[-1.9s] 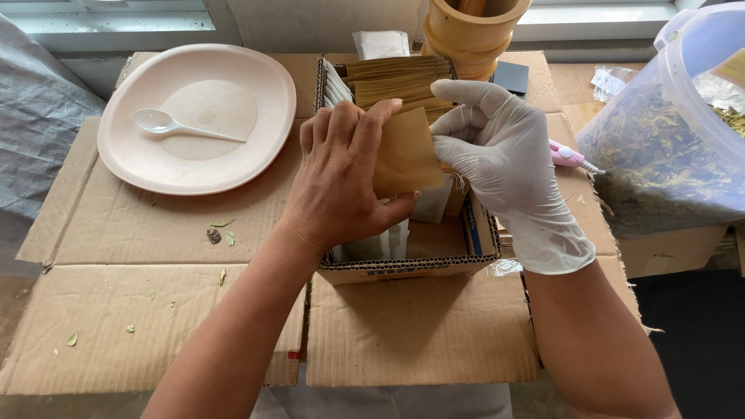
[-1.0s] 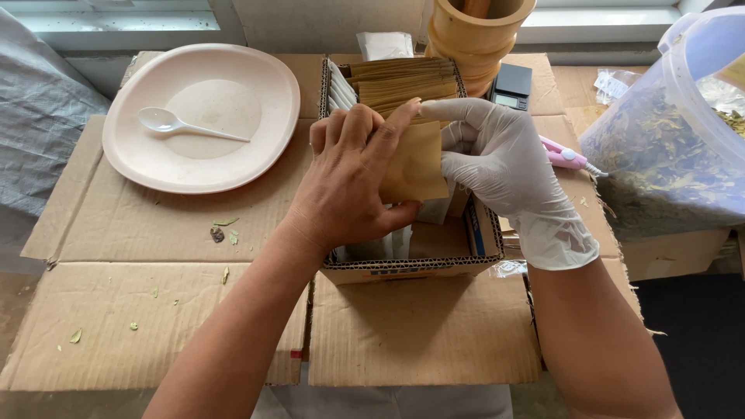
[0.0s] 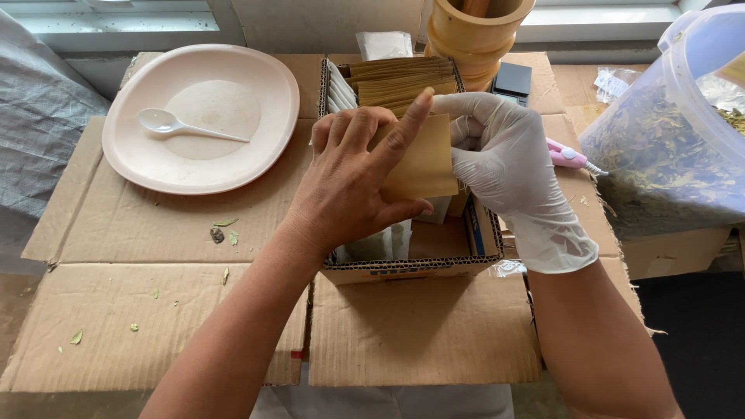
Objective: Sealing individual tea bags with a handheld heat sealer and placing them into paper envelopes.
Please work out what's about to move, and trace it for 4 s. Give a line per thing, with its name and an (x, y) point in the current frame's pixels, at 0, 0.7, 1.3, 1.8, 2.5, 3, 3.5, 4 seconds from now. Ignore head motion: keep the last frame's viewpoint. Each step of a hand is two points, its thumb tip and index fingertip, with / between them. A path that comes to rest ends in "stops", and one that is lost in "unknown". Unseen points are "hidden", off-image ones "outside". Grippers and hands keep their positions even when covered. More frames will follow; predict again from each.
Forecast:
brown paper envelope: (417, 158) (402, 134) (406, 139) (397, 139) (405, 151) (396, 138) (407, 138) (409, 136)
left hand: (438, 210)/(421, 101) (425, 174)/(395, 86) (440, 204)/(415, 97) (405, 187)/(420, 135) (409, 175)/(411, 124) (402, 192)/(420, 122) (417, 187)/(401, 92) (400, 142)/(398, 96)
right hand: (437, 149)/(425, 105) (447, 131)/(452, 80) (432, 132)/(447, 90) (416, 141)/(435, 95) (434, 136)/(444, 86) (423, 150)/(440, 82) (439, 129)/(472, 58) (434, 140)/(455, 70)

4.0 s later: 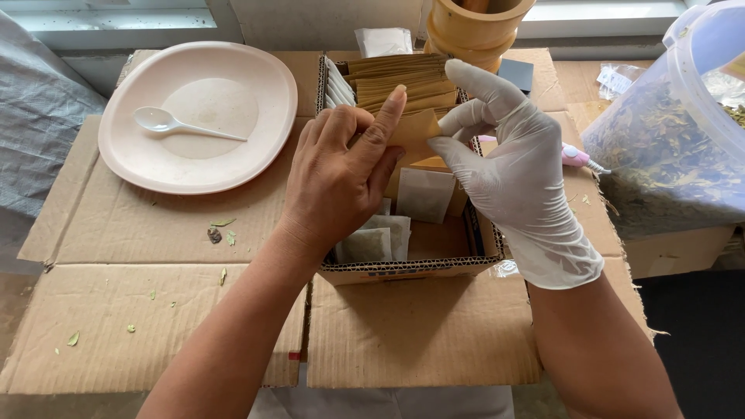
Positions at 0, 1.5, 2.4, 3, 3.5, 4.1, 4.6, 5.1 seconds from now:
left hand: (399, 141)/(396, 94) (401, 161)/(380, 89) (418, 179)/(384, 88) (408, 175)/(388, 91) (414, 180)/(387, 89) (429, 188)/(389, 82) (420, 181)/(392, 86) (407, 171)/(393, 96)
right hand: (434, 139)/(454, 67) (436, 146)/(470, 41) (441, 135)/(468, 54) (435, 147)/(510, 11) (429, 154)/(482, 23) (423, 156)/(478, 29) (417, 152)/(499, 22) (402, 158)/(484, 21)

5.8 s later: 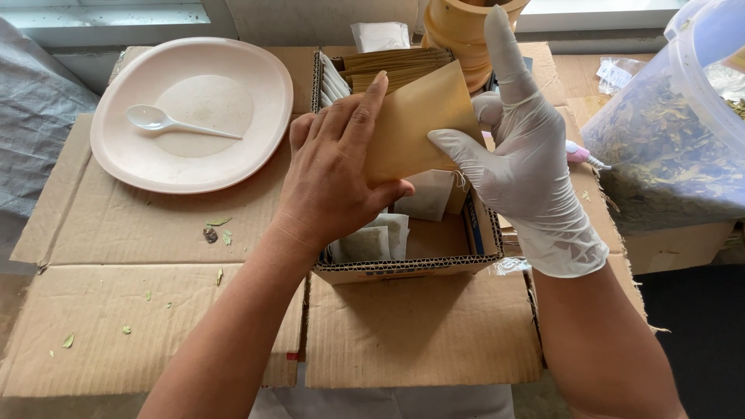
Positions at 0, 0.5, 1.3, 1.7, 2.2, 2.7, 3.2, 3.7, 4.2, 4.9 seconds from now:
brown paper envelope: (413, 123) (416, 131) (410, 126) (396, 141) (394, 146) (399, 146) (393, 139) (391, 146) (391, 154) (397, 168)
white filled tea bag: (425, 196) (425, 196) (425, 196) (425, 196) (425, 196) (425, 196) (425, 196) (425, 196) (431, 200) (439, 142)
left hand: (415, 193)/(377, 79) (418, 199)/(385, 88) (421, 197)/(370, 75) (423, 185)/(391, 90) (407, 169)/(398, 100) (417, 174)/(407, 109) (428, 185)/(381, 82) (429, 191)/(371, 87) (432, 212)/(374, 103) (437, 229)/(381, 110)
right hand: (438, 133)/(503, 16) (450, 126)/(473, 41) (436, 128)/(483, 28) (413, 161)/(446, 49) (405, 179)/(454, 36) (419, 161)/(447, 51) (422, 157)/(460, 45) (450, 152)/(427, 103) (431, 165)/(428, 158) (458, 119)/(442, 109)

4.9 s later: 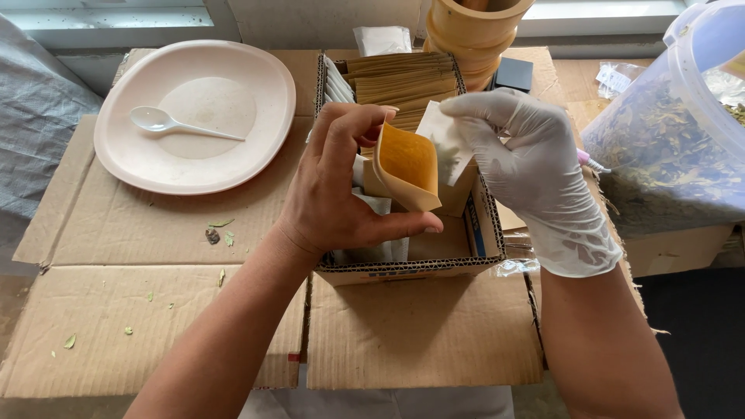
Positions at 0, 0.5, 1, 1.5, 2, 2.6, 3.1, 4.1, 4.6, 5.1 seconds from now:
brown paper envelope: (403, 169) (432, 171) (424, 169) (427, 174) (429, 174) (428, 173) (422, 162) (415, 160) stops
white filled tea bag: (448, 142) (466, 125) (497, 97) (476, 110) (465, 108) (461, 107) (457, 97) (449, 107) (454, 122) (445, 130)
left hand: (442, 229)/(389, 111) (466, 223)/(423, 129) (453, 219)/(406, 129) (454, 224)/(412, 131) (453, 226)/(411, 131) (456, 221)/(407, 129) (455, 207)/(396, 120) (439, 195)/(391, 113) (430, 194)/(400, 113) (432, 192)/(399, 108)
right hand: (462, 120)/(447, 111) (473, 123)/(469, 95) (513, 71)/(549, 33) (491, 91)/(524, 42) (473, 89)/(528, 35) (470, 97)/(538, 40) (454, 116)/(512, 24) (444, 137)/(507, 22) (445, 143)/(504, 21) (441, 140)/(483, 37)

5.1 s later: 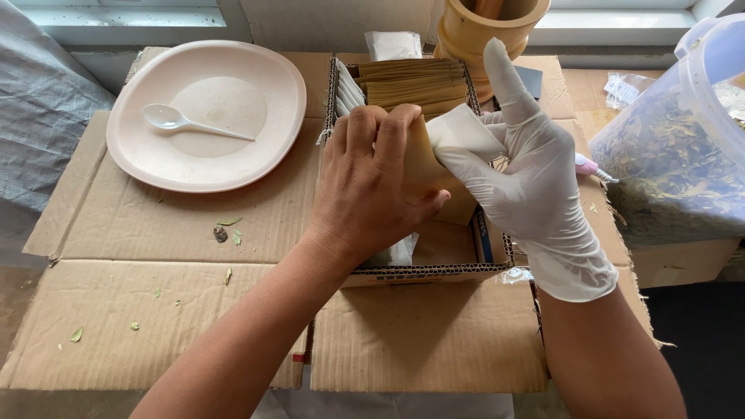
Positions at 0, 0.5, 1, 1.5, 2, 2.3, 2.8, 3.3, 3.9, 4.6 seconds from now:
brown paper envelope: (421, 161) (427, 150) (431, 149) (433, 145) (428, 144) (430, 146) (419, 141) (413, 129) (421, 148) (419, 140)
white filled tea bag: (462, 137) (461, 129) (484, 138) hidden hidden hidden hidden hidden hidden hidden
left hand: (440, 197)/(410, 113) (448, 199)/(414, 103) (419, 197)/(414, 118) (426, 197)/(410, 116) (425, 198)/(409, 116) (429, 200)/(411, 116) (432, 195)/(398, 115) (434, 184)/(376, 106) (426, 203)/(398, 122) (446, 195)/(390, 118)
right hand: (451, 146)/(497, 45) (434, 165)/(480, 51) (441, 170)/(468, 57) (437, 170)/(499, 41) (436, 171)/(497, 39) (437, 171)/(476, 54) (457, 149)/(523, 24) (460, 144)/(512, 35) (430, 190)/(450, 70) (440, 160)/(499, 55)

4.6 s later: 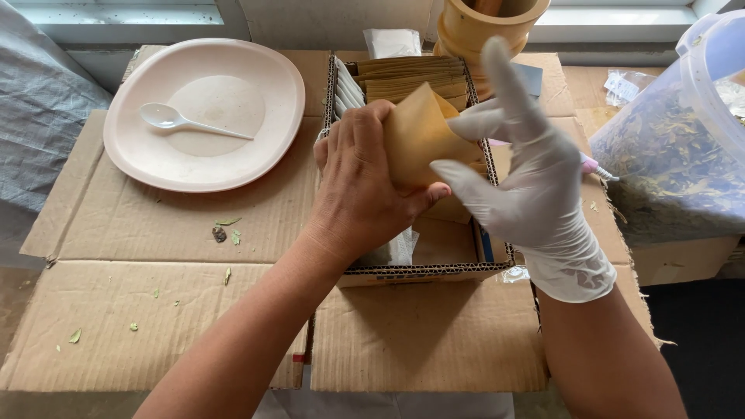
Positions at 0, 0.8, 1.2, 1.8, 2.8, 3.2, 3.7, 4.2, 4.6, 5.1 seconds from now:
brown paper envelope: (420, 140) (428, 179) (436, 177) (441, 181) (464, 196) (464, 196) (464, 196) (464, 196) (464, 196) (446, 187)
pink handheld heat sealer: (588, 165) (588, 165) (588, 165) (588, 165) (607, 141) (583, 155) (593, 145) (614, 46) (497, 69) (506, 116)
left hand: (447, 195)/(391, 117) (419, 154)/(414, 155) (429, 164)/(418, 142) (430, 175)/(411, 127) (630, 138)/(553, 153) (650, 121)/(562, 150) (666, 104)/(563, 135) (604, 39)/outside (492, 64)/outside (442, 197)/(412, 170)
right hand: (442, 160)/(502, 54) (454, 157)/(485, 54) (463, 148)/(495, 50) (470, 159)/(477, 68) (586, 148)/(591, 119) (572, 159)/(564, 137) (569, 141)/(569, 140) (635, 89)/(630, 77) (512, 143)/(531, 49) (494, 161)/(485, 83)

